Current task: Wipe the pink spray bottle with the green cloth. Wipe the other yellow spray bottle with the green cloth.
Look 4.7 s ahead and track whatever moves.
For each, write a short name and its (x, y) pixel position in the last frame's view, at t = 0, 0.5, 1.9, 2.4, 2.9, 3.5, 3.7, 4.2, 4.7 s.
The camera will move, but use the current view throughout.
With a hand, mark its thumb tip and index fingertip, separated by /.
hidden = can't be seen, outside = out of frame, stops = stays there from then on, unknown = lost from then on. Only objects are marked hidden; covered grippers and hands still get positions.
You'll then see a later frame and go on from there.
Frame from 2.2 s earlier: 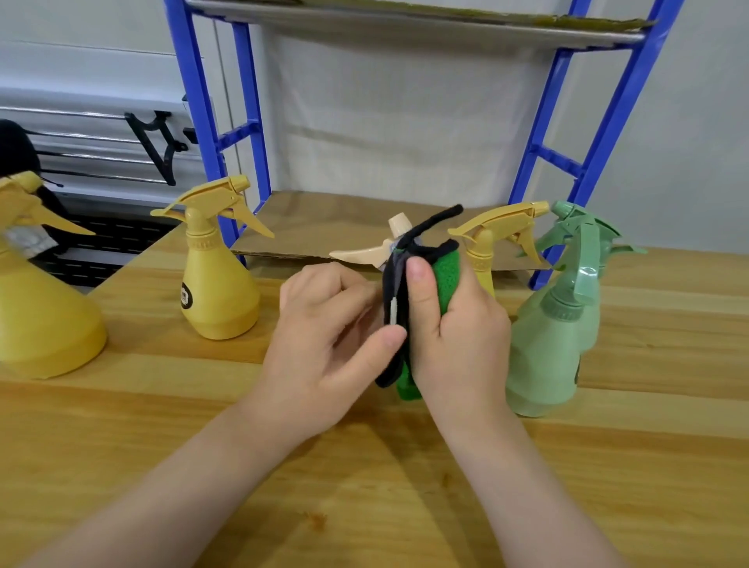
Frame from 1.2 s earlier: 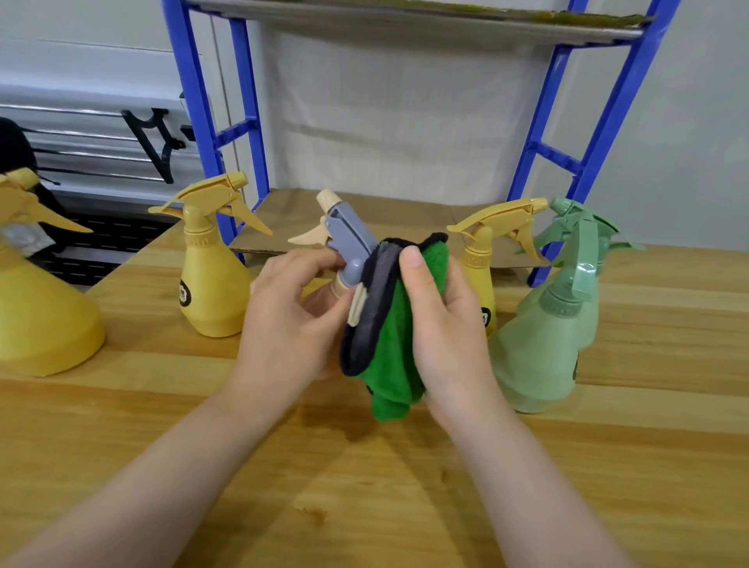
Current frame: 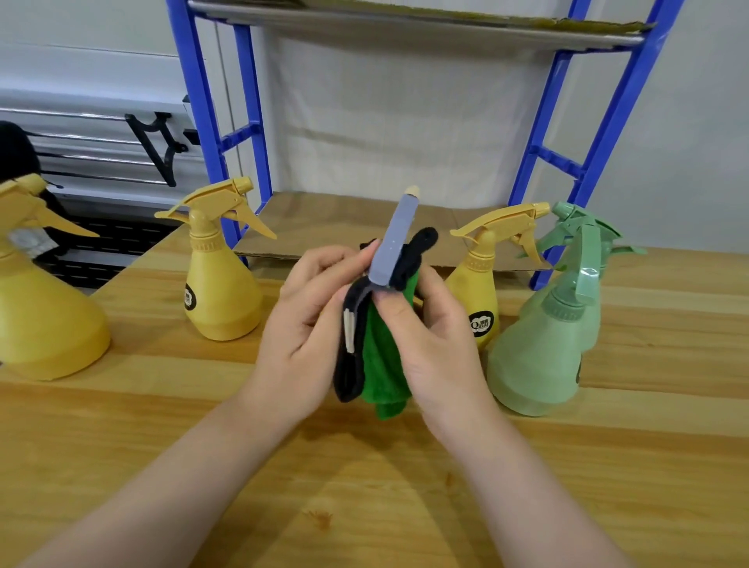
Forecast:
green cloth with black trim: (377, 340) (384, 340) (566, 433) (546, 454) (353, 439) (202, 422) (219, 426) (296, 403) (320, 346)
pink spray bottle: (374, 299) (384, 304) (455, 358) (449, 361) (452, 350) stops
yellow spray bottle: (37, 308) (37, 308) (37, 308) (37, 308) (37, 308) (38, 307) (47, 305) (120, 328) (292, 295)
left hand: (351, 283)/(381, 247) (362, 277)/(389, 249) (467, 285)/(478, 264) (462, 299)/(455, 273) (177, 296)/(183, 278) outside outside (75, 264)/(72, 256) (307, 246)/(307, 250)
right hand: (369, 285)/(364, 259) (378, 282)/(377, 259) (571, 370)/(563, 366) (551, 388)/(542, 384) (360, 364)/(341, 369) (210, 348)/(184, 345) (226, 354)/(202, 350) (309, 337)/(289, 340) (328, 288)/(326, 274)

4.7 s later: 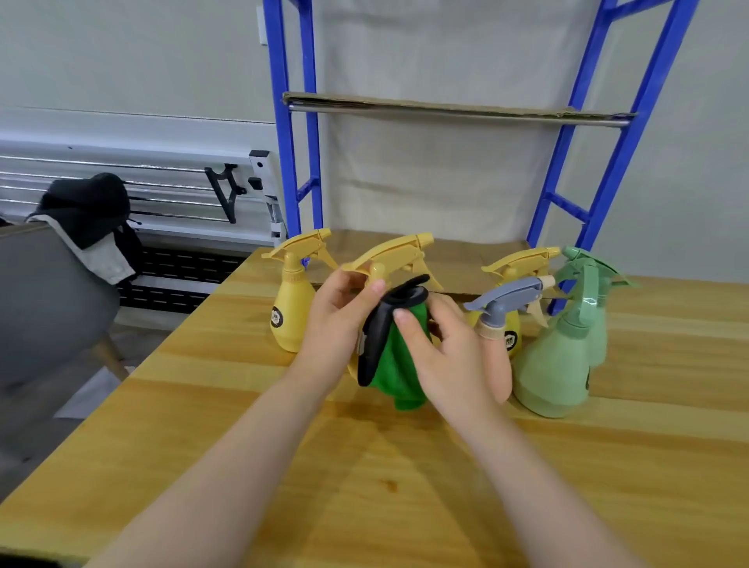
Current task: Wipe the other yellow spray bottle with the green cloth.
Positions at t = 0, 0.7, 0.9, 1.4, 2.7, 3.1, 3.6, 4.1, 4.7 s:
green cloth with black trim: (392, 351) (389, 341) (387, 345) (391, 344) (389, 356) (392, 337) (381, 353) (383, 360) (387, 369)
yellow spray bottle: (365, 316) (370, 315) (365, 310) (352, 294) (392, 329) (372, 319) (354, 307) (362, 315) (370, 347)
left hand: (384, 282)/(384, 284) (378, 285)/(382, 282) (362, 276)/(366, 270) (312, 254)/(327, 250) (410, 317)/(404, 291) (384, 294)/(389, 283) (314, 263)/(328, 252) (341, 273)/(357, 265) (391, 297)/(401, 288)
right hand: (399, 311)/(395, 301) (361, 334)/(375, 304) (360, 338)/(380, 297) (367, 334)/(389, 296) (376, 324)/(394, 295) (370, 327)/(400, 288) (386, 321)/(399, 283) (385, 319)/(384, 295) (373, 321)/(380, 317)

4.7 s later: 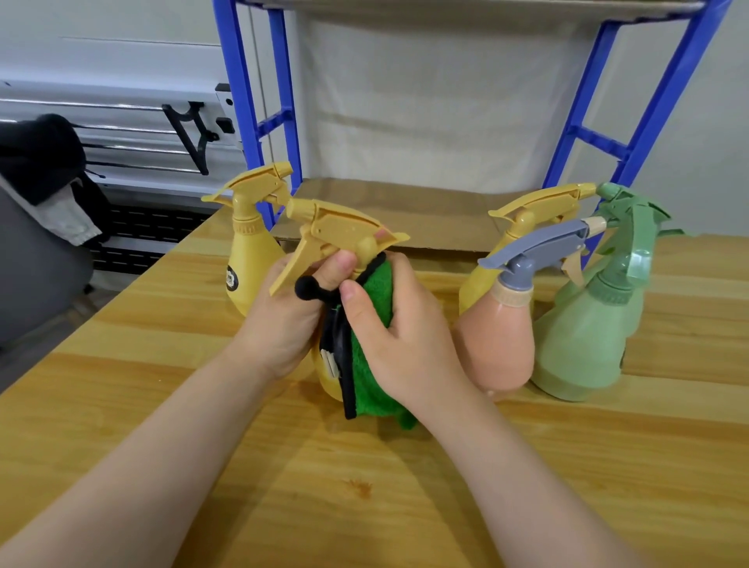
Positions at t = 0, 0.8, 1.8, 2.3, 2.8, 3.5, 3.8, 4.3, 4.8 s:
green cloth with black trim: (360, 345) (358, 334) (357, 343) (359, 348) (362, 314) (352, 331) (354, 341) (371, 336) (360, 328)
yellow spray bottle: (339, 316) (347, 294) (319, 286) (332, 331) (347, 279) (306, 247) (335, 271) (361, 295) (346, 282)
left hand: (364, 247)/(380, 237) (341, 240)/(366, 242) (280, 197)/(334, 221) (346, 234)/(367, 235) (362, 292)/(394, 249) (227, 194)/(270, 183) (317, 224)/(351, 221) (364, 242)/(385, 247) (332, 231)/(363, 229)
right hand: (340, 282)/(354, 277) (341, 285)/(369, 248) (347, 281)/(339, 267) (346, 278)/(346, 277) (352, 279)/(381, 238) (354, 279)/(385, 230) (341, 292)/(364, 243) (358, 269)/(378, 246) (338, 290)/(367, 258)

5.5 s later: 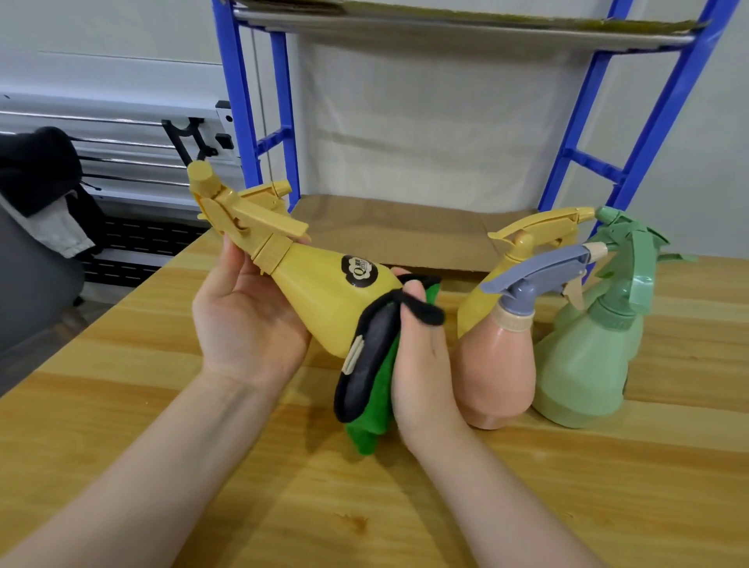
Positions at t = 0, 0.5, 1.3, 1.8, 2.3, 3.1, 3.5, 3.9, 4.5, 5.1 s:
green cloth with black trim: (374, 363) (386, 384) (394, 322) (398, 341) (388, 372) (384, 348) (404, 321) (404, 327) (404, 327) (377, 345)
yellow spray bottle: (322, 283) (329, 289) (311, 292) (343, 335) (341, 343) (337, 323) (345, 319) (346, 320) (328, 307) (323, 292)
left hand: (241, 230)/(275, 225) (247, 234)/(295, 223) (303, 241)/(322, 232) (372, 291)/(376, 288) (361, 290)/(376, 271) (344, 270)/(350, 264) (364, 294)/(358, 289) (370, 310)/(371, 308) (370, 291)/(370, 267) (355, 278)/(330, 269)
right hand: (395, 283)/(377, 286) (401, 285)/(355, 341) (433, 267)/(415, 285) (383, 281)/(399, 276) (380, 265)/(375, 325) (399, 275)/(397, 292) (411, 268)/(433, 232) (400, 264)/(420, 272) (452, 262)/(441, 235) (402, 263)/(393, 280)

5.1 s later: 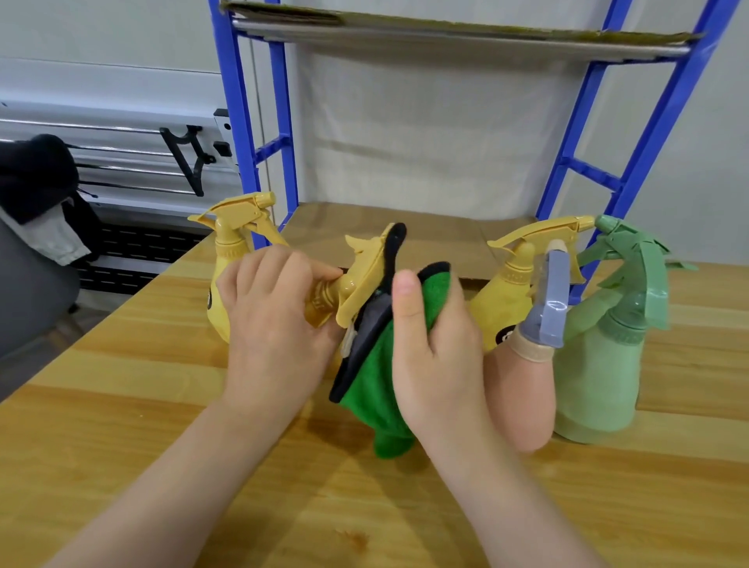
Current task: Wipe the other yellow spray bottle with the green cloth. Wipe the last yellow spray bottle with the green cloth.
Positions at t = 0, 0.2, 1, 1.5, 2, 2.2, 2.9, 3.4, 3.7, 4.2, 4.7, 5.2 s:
green cloth with black trim: (377, 357) (386, 369) (411, 336) (413, 347) (409, 351) (399, 328) (380, 328) (391, 328) (404, 327) (412, 399) (301, 388) (275, 350)
yellow spray bottle: (322, 302) (346, 316) (338, 307) (367, 323) (369, 326) (353, 315) (341, 302) (338, 324) (359, 348) (392, 324) stops
yellow spray bottle: (228, 285) (228, 285) (228, 285) (228, 285) (228, 285) (228, 285) (228, 285) (228, 285) (228, 285) (228, 285) (228, 285) (133, 295)
left hand: (354, 289)/(329, 279) (370, 307)/(354, 291) (336, 266)/(346, 244) (382, 329)/(398, 306) (387, 329)/(401, 300) (370, 312)/(378, 284) (358, 314)/(374, 282) (370, 311)/(377, 272) (377, 296)/(380, 285) (389, 328)/(387, 289) (212, 246)/(182, 230) (238, 236)/(243, 236)
right hand: (402, 274)/(392, 290) (376, 285)/(385, 299) (451, 252)/(418, 264) (396, 274)/(436, 235) (419, 265)/(429, 296) (408, 290)/(397, 294) (402, 272)/(388, 257) (405, 275)/(415, 271) (414, 271)/(442, 262) (420, 331)/(443, 312) (295, 325)/(318, 298) (283, 329)/(294, 283)

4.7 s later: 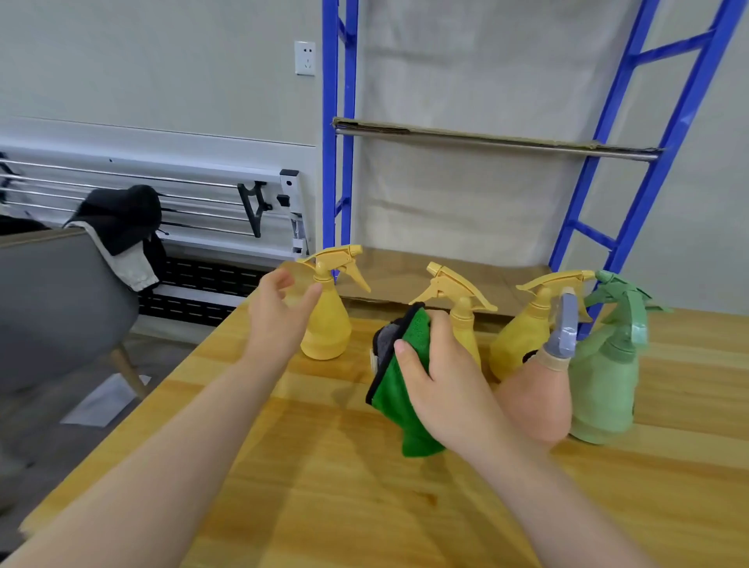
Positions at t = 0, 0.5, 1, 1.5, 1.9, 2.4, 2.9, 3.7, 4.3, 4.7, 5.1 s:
green cloth with black trim: (398, 377) (370, 355) (372, 347) (374, 330) (370, 346) (362, 349) (357, 351) (378, 359) (368, 338) (360, 348) (361, 353)
yellow spray bottle: (325, 314) (332, 316) (349, 322) (349, 318) (361, 329) (346, 310) (324, 304) (359, 352) (354, 303) (331, 307) (334, 311)
left hand: (318, 282)/(291, 269) (338, 275)/(336, 275) (361, 295)/(360, 283) (359, 295)/(361, 281) (374, 304)/(386, 293) (341, 281)/(353, 272) (292, 265)/(316, 261) (376, 299)/(386, 293) (343, 278)/(356, 276) (288, 272)/(329, 269) (301, 264)/(331, 265)
right hand: (396, 335)/(407, 319) (373, 341)/(386, 309) (385, 317)/(383, 312) (368, 330)/(378, 287) (362, 332)/(385, 294) (350, 334)/(374, 309) (345, 339)/(364, 303) (364, 318)/(371, 317) (352, 327)/(382, 300) (344, 339)/(376, 298) (347, 336)/(360, 308)

